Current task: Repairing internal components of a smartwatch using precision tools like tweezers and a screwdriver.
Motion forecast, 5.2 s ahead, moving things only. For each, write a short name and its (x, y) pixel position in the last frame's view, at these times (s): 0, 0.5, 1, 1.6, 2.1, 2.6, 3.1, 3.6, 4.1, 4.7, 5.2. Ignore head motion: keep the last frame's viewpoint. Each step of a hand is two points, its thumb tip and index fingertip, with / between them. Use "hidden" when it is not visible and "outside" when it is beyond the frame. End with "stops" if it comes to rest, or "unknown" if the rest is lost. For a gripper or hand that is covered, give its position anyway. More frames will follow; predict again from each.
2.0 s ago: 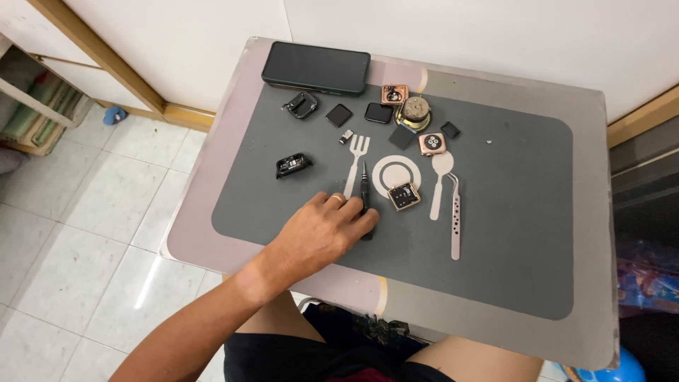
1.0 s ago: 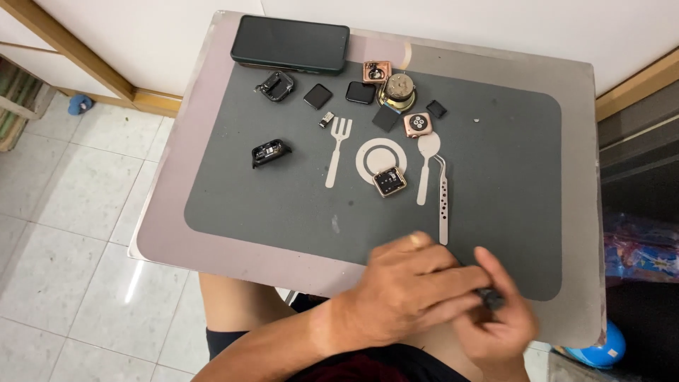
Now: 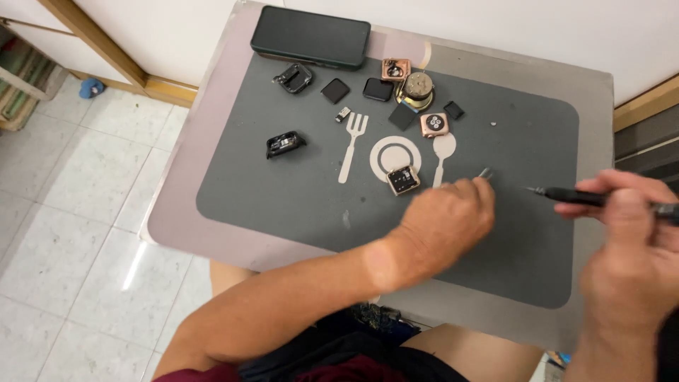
black precision screwdriver: (603, 199) (483, 126) (400, 179) (324, 71) (349, 106) (372, 131) (374, 133) (372, 131) (374, 131) (403, 127) (397, 133)
curved silver tweezers: (480, 179) (479, 199) (474, 170) (459, 164) (444, 173) (436, 171) (433, 169) (429, 168) stops
left hand: (453, 202)/(466, 203) (465, 147)/(484, 126) (405, 193)/(402, 164) (334, 75)/(331, 97) (363, 108)/(358, 115) (384, 141)/(380, 138) (386, 143)/(380, 139) (385, 140)/(381, 136) (385, 140)/(381, 136) (399, 142)/(420, 110) (405, 148)/(424, 107)
right hand: (625, 190)/(613, 176) (532, 175)/(546, 168) (477, 184)/(481, 185) (443, 174)/(442, 161) (435, 179)/(433, 166) (436, 171)/(433, 165) (434, 168)/(431, 165) stops

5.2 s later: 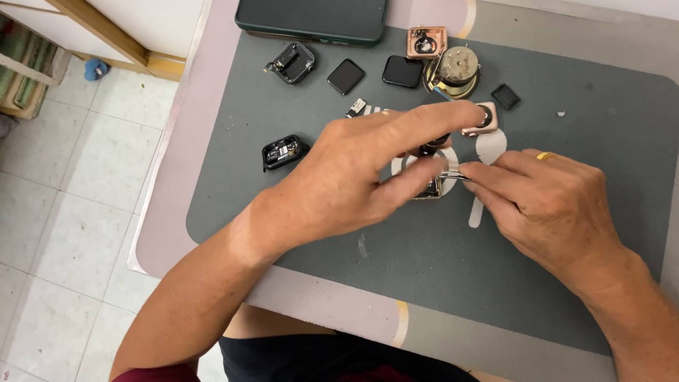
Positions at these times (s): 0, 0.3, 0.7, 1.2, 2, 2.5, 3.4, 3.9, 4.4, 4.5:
black precision screwdriver: (429, 147) (428, 143) (427, 150) (422, 141) (422, 159) (423, 161) hidden hidden hidden hidden
curved silver tweezers: (465, 177) (465, 177) (465, 178) (465, 178) (464, 183) (463, 183) (493, 188) (489, 217) (485, 216) (484, 221)
opened gold smartwatch body with black internals: (428, 186) (425, 184) (427, 185) (423, 184) (433, 187) (432, 188) (442, 191) hidden hidden hidden
left hand: (438, 164)/(471, 113) (444, 162)/(472, 101) (438, 162)/(472, 105) (429, 157)/(460, 96) (438, 168)/(461, 122) (435, 169)/(463, 124) (438, 186)/(477, 158) (454, 204)/(482, 178) (447, 192)/(486, 179) (443, 191)/(482, 171)
right hand: (470, 170)/(468, 169) (470, 174)/(467, 169) (469, 172)/(469, 171) (468, 174)/(468, 173) (476, 170)/(469, 179) (480, 164)/(472, 181) (488, 188)/(490, 177) (479, 222)/(479, 217) (471, 216)/(497, 244) (470, 218)/(501, 250)

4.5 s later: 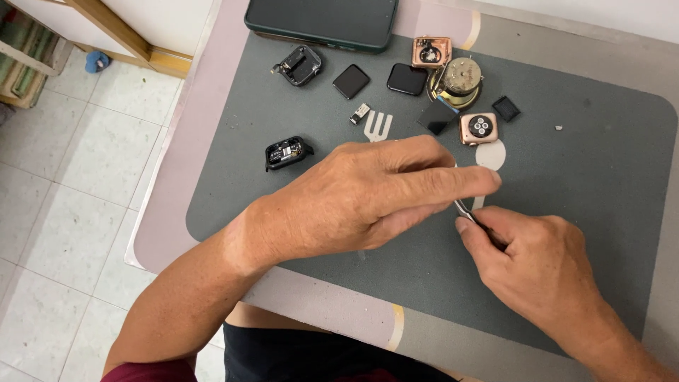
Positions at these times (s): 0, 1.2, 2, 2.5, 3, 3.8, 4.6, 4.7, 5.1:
curved silver tweezers: (481, 226) (477, 230) (475, 229) (473, 227) (470, 229) (467, 231) stops
left hand: (443, 194)/(483, 176) (433, 177)/(490, 175) (455, 181)/(486, 161) (430, 175)/(489, 166) (442, 179)/(487, 170) (450, 179)/(484, 166) (440, 188)/(485, 177) (449, 184)/(479, 170) (457, 182)/(476, 165)
right hand: (467, 223)/(497, 256) (465, 226)/(491, 260) (464, 226)/(492, 262) (463, 227)/(491, 262) (461, 226)/(489, 260) (461, 229)/(484, 261) (457, 230)/(482, 260) (458, 229)/(482, 260) (460, 230)/(488, 263)

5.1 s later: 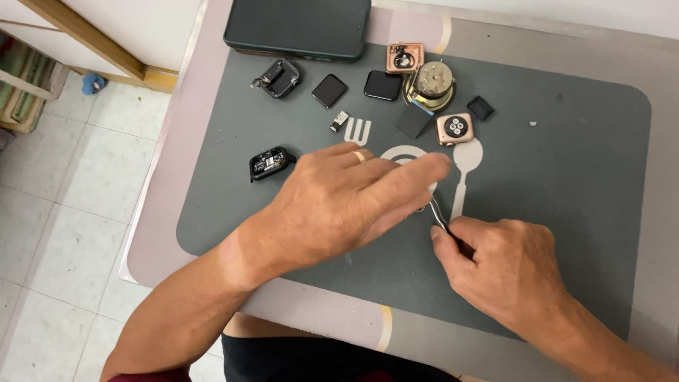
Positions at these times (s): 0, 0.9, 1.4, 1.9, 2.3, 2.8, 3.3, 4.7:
curved silver tweezers: (450, 232) (450, 229) (450, 232) (450, 230) (447, 232) (463, 209) (499, 79) (476, 112)
opened gold smartwatch body with black internals: (420, 205) (420, 205) (420, 204) (416, 200) (413, 196) (409, 191) stops
left hand: (426, 182)/(439, 165) (402, 177)/(453, 172) (417, 173)/(449, 163) (405, 172)/(451, 170) (403, 183)/(452, 181) (409, 184)/(434, 157) (392, 147)/(399, 96) (379, 116)/(383, 81)
right hand: (443, 228)/(472, 260) (443, 228)/(470, 259) (443, 228)/(470, 259) (442, 227)/(469, 258) (440, 229)/(463, 255) (454, 218)/(474, 233) (488, 86)/(494, 111) (472, 103)/(485, 137)

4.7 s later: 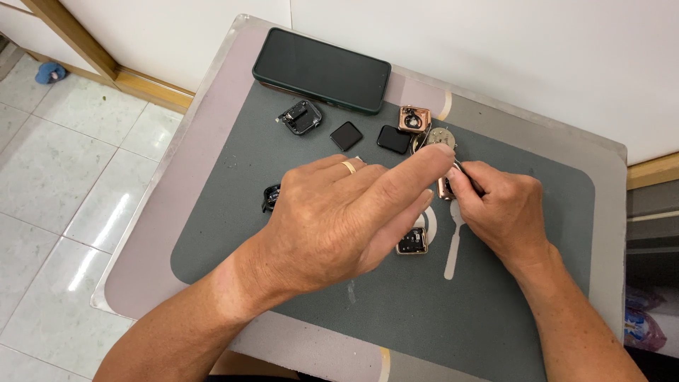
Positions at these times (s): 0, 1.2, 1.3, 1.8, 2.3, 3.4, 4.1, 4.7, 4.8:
curved silver tweezers: (467, 176) (577, 177) (584, 160) (550, 160) (503, 152) (503, 153) (500, 154) (519, 210) (501, 256)
left hand: (420, 179)/(438, 155) (408, 167)/(425, 140) (405, 165)/(425, 141) (404, 161)/(421, 132) (406, 160)/(423, 130) (406, 162)/(424, 136) (409, 164)/(426, 136) (423, 186)/(415, 139) (424, 190)/(420, 150)
right hand: (464, 168)/(473, 199) (582, 186)/(543, 157) (571, 179)/(552, 151) (517, 155)/(513, 153) (476, 147)/(470, 146) (473, 148)/(468, 146) (473, 148)/(468, 147) (479, 193)/(473, 187) (473, 237)/(468, 230)

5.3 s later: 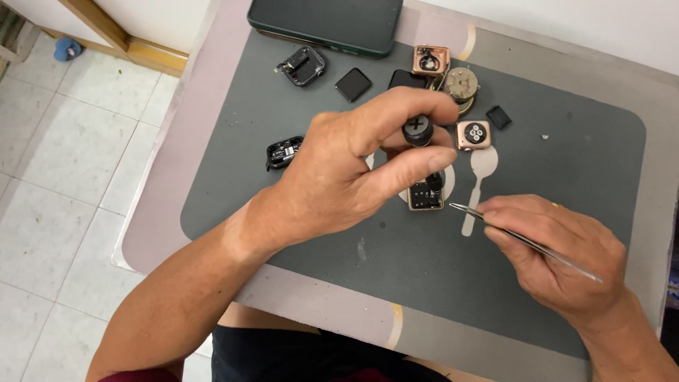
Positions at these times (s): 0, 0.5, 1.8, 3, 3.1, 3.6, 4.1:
black precision screwdriver: (422, 145) (431, 167) (434, 175) (439, 189) (439, 190) (439, 186) (440, 200)
curved silver tweezers: (526, 241) (512, 232) (510, 231) (503, 221) (506, 221) (512, 223) (516, 217)
opened gold smartwatch body with black internals: (425, 195) (433, 200) (434, 207) hidden hidden hidden (447, 203)
left hand: (444, 155)/(452, 121) (462, 181)/(457, 170) (464, 195)/(461, 177) (469, 213)/(463, 191) (469, 211)/(463, 190) (468, 209)/(463, 189) (463, 220)/(468, 194)
right hand: (489, 229)/(488, 217) (479, 225)/(476, 217) (477, 222)/(475, 215) (475, 212)/(476, 208) (476, 212)/(476, 208) (479, 212)/(477, 208) (483, 212)/(481, 205)

